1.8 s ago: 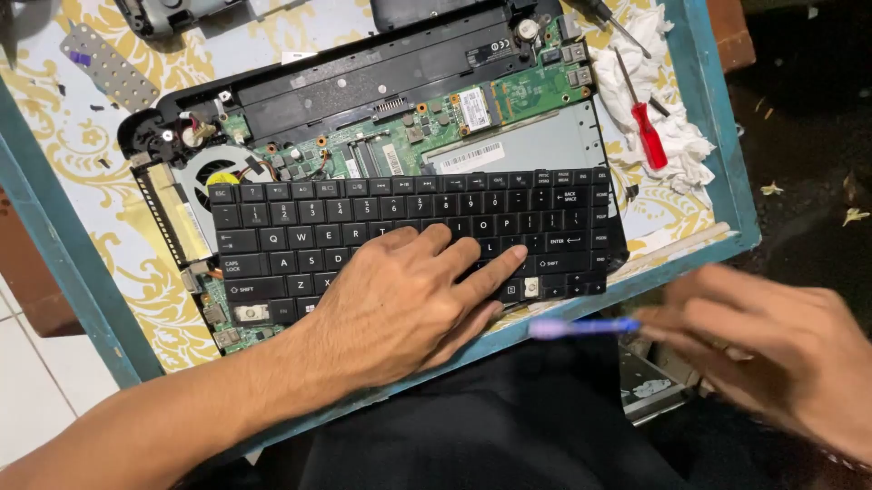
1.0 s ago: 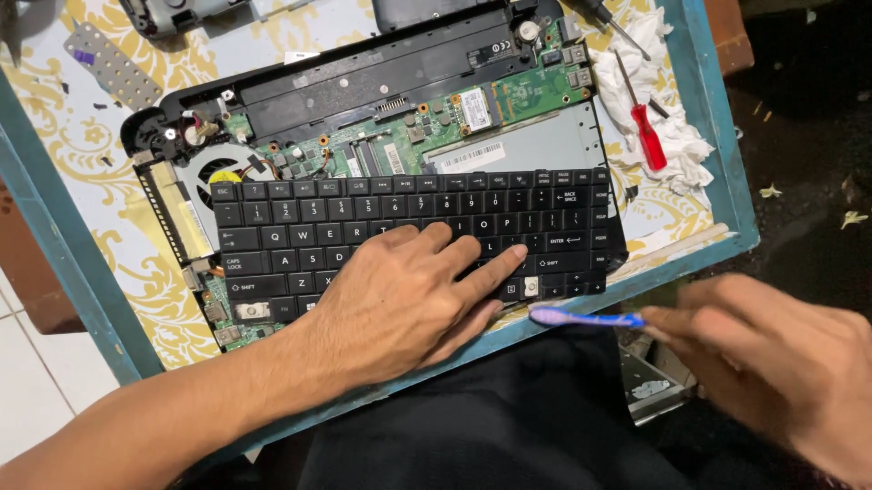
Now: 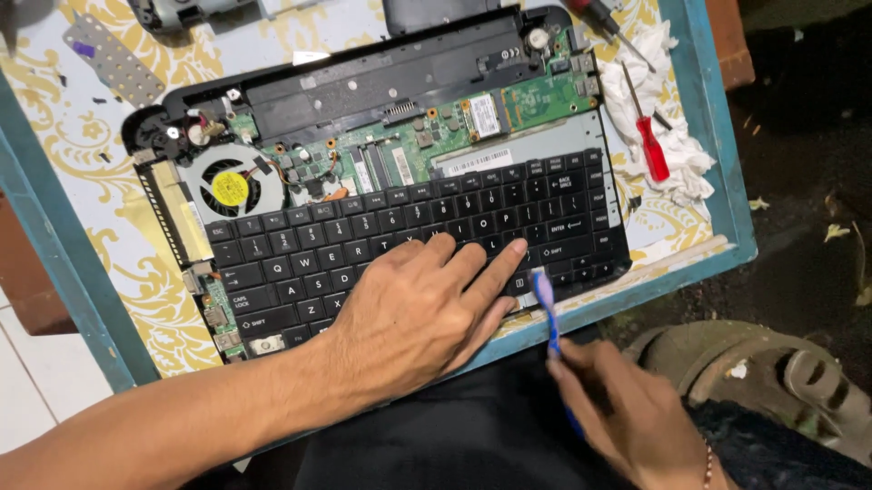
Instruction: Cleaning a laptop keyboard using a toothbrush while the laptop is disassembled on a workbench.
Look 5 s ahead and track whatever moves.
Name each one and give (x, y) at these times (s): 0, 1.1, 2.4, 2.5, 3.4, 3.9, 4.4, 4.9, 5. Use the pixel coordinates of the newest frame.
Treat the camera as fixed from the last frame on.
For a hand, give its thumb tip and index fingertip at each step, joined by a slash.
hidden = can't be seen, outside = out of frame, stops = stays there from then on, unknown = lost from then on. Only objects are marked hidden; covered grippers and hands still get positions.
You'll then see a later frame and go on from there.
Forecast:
blue toothbrush: (555, 347) (553, 352) (568, 355) (575, 356) (569, 354) (586, 348) (620, 276) (650, 269) (646, 269)
right hand: (556, 377)/(559, 356) (552, 369)/(560, 372) (567, 387)/(580, 378) (577, 375)/(591, 376) (564, 376)/(581, 378) (582, 377)/(587, 362) (671, 287)/(628, 265) (693, 286)/(666, 255) (691, 289)/(658, 255)

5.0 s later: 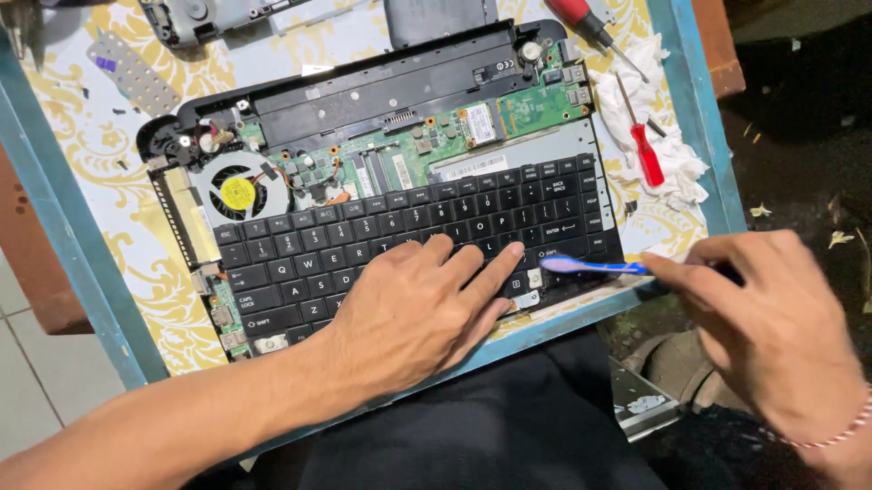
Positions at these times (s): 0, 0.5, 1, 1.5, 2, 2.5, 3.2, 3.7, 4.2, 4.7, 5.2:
blue toothbrush: (640, 269) (632, 272) (638, 285) (643, 280) (631, 304) (559, 312) (546, 318) (554, 338) (556, 332) (599, 358) (581, 364)
right hand: (684, 289)/(651, 256) (687, 299)/(650, 257) (688, 298)/(652, 268) (691, 293)/(655, 261) (646, 328)/(637, 302) (570, 350)/(562, 313) (562, 363)/(551, 319) (563, 377)/(559, 322) (563, 355)/(561, 310) (602, 376)/(595, 317) (588, 382)/(582, 322)

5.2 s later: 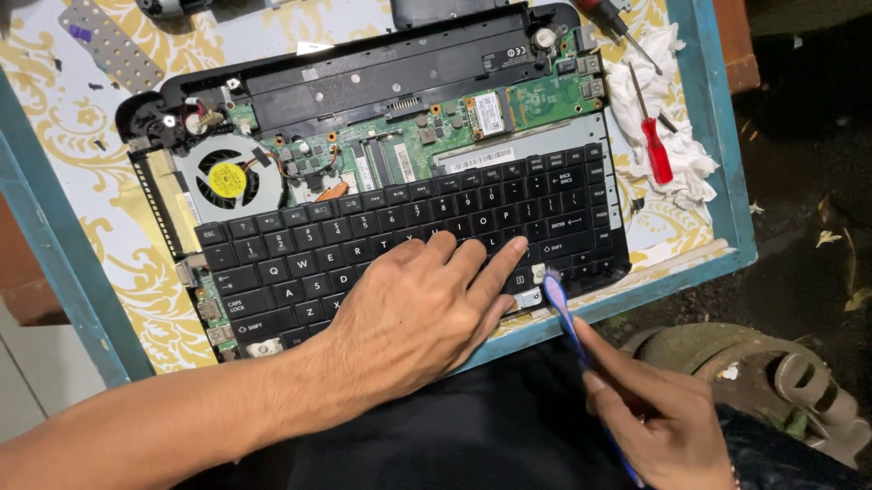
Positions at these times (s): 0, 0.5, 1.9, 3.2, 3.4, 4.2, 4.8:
blue toothbrush: (586, 362) (607, 350) (581, 353) (658, 271) (676, 264) (682, 259) (694, 255)
left hand: (513, 304)/(519, 236) (514, 306)/(520, 240) (519, 308)/(523, 241) (499, 304)/(541, 275) (525, 307)/(548, 249) (474, 318)/(436, 168) (465, 328)/(437, 174)
right hand: (592, 380)/(588, 319) (616, 383)/(602, 335) (589, 377)/(578, 358) (650, 290)/(664, 268) (668, 281)/(685, 261) (645, 267)/(644, 253) (654, 266)/(641, 251)

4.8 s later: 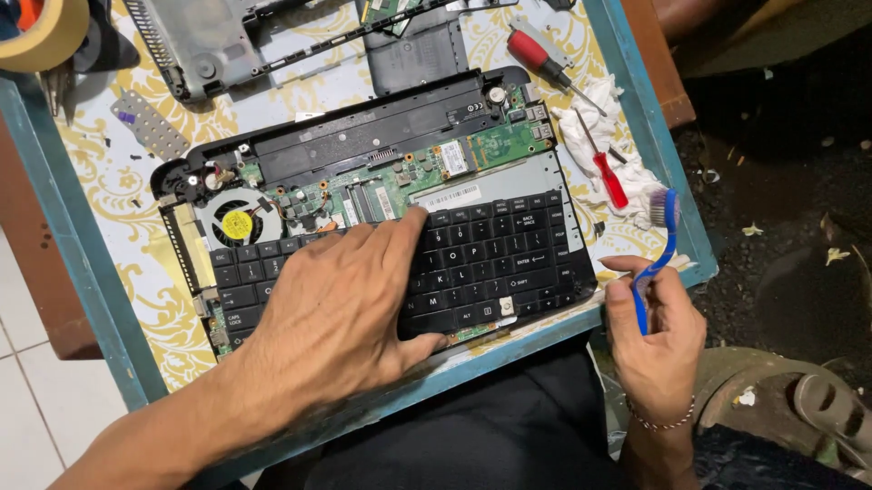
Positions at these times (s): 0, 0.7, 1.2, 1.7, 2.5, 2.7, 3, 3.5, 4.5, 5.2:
blue toothbrush: (651, 269) (657, 255) (658, 244) (663, 225) (510, 247) (518, 236) (528, 219) (534, 212) (505, 232) (517, 244)
small black keycap: hidden (221, 227) (132, 208) (308, 209) (413, 229) (406, 228) (409, 225) (414, 233) (412, 225) (432, 246)
left hand: (450, 346)/(415, 211) (254, 215)/(290, 195) (160, 209)/(130, 162) (303, 216)/(321, 183) (407, 237)/(427, 189) (402, 242)/(424, 204) (402, 242)/(416, 170) (406, 246)/(425, 201) (412, 242)/(426, 192) (428, 252)/(444, 213)
right hand: (617, 281)/(607, 269) (622, 272)/(632, 254) (623, 246)/(623, 233) (645, 240)/(633, 233) (504, 273)/(505, 235) (520, 265)/(521, 232) (530, 244)/(540, 219) (534, 244)/(544, 213) (507, 262)/(503, 224) (521, 268)/(514, 230)

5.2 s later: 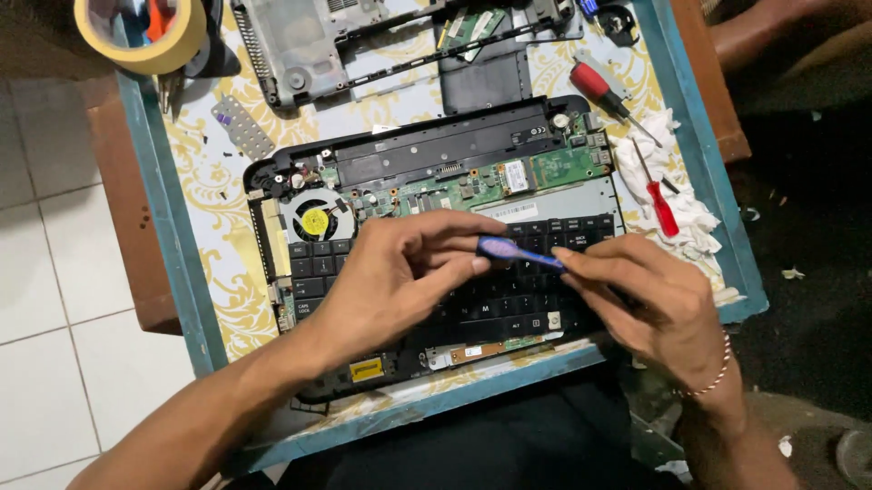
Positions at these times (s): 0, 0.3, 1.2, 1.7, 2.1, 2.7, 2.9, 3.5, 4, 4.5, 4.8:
blue toothbrush: (561, 264) (720, 197) (678, 198) stops
small black keycap: (492, 257) (474, 229) (533, 283) (565, 313) (554, 318) stops
left hand: (488, 262)/(506, 228) (473, 248)/(495, 215) (544, 323)/(544, 300) (555, 327)/(568, 297) (545, 311)/(536, 321) (525, 338)/(556, 257) (523, 341)/(553, 248) (527, 340)/(549, 245) stops
right hand: (566, 287)/(564, 250) (724, 211)/(723, 184) (581, 332)/(575, 286) (560, 328)/(572, 298) (547, 337)/(570, 302) (561, 339)/(562, 318) (557, 340)/(557, 319) (562, 332)/(561, 316) (560, 336)/(557, 316) (559, 340)/(555, 318) (547, 360)/(550, 324)

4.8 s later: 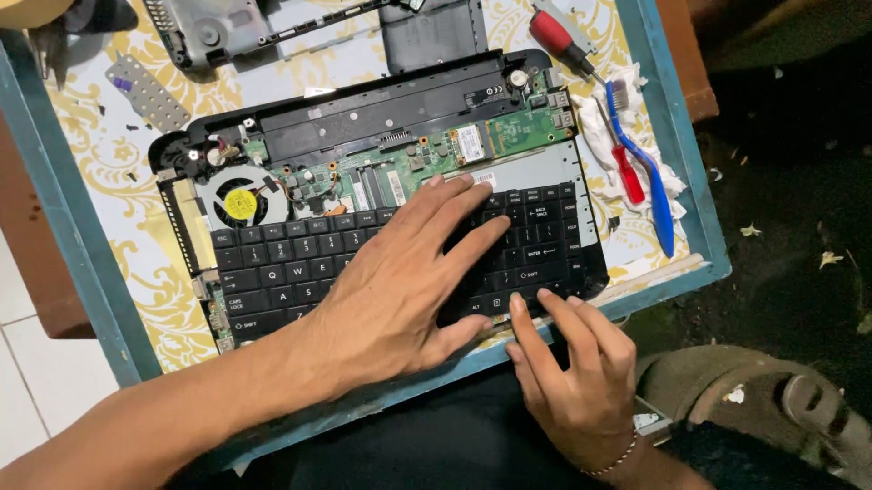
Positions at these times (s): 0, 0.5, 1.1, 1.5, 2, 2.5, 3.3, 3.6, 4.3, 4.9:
black laptop keyboard: (398, 267) (398, 268) (398, 267) (399, 268) (400, 268) (410, 266) (415, 270) (421, 274) (460, 254) (476, 243)
small black keycap: (518, 299) (517, 301) (515, 301) (519, 301) (519, 301) (519, 301) (521, 302) (542, 303) (571, 280) (569, 267)
left hand: (493, 322)/(506, 223) (493, 322)/(506, 219) (494, 325)/(503, 218) (495, 326)/(505, 216) (493, 325)/(504, 217) (506, 324)/(515, 214) (394, 349)/(440, 209) (406, 354)/(447, 210) (441, 328)/(471, 202) (387, 265)/(376, 196)
right hand: (512, 342)/(514, 305) (512, 343)/(509, 308) (524, 368)/(514, 342) (527, 366)/(530, 345) (581, 364)/(576, 358) (550, 373)/(543, 354) (565, 294)/(617, 256) (611, 282)/(642, 244) (611, 258)/(680, 219) (622, 236)/(660, 221)

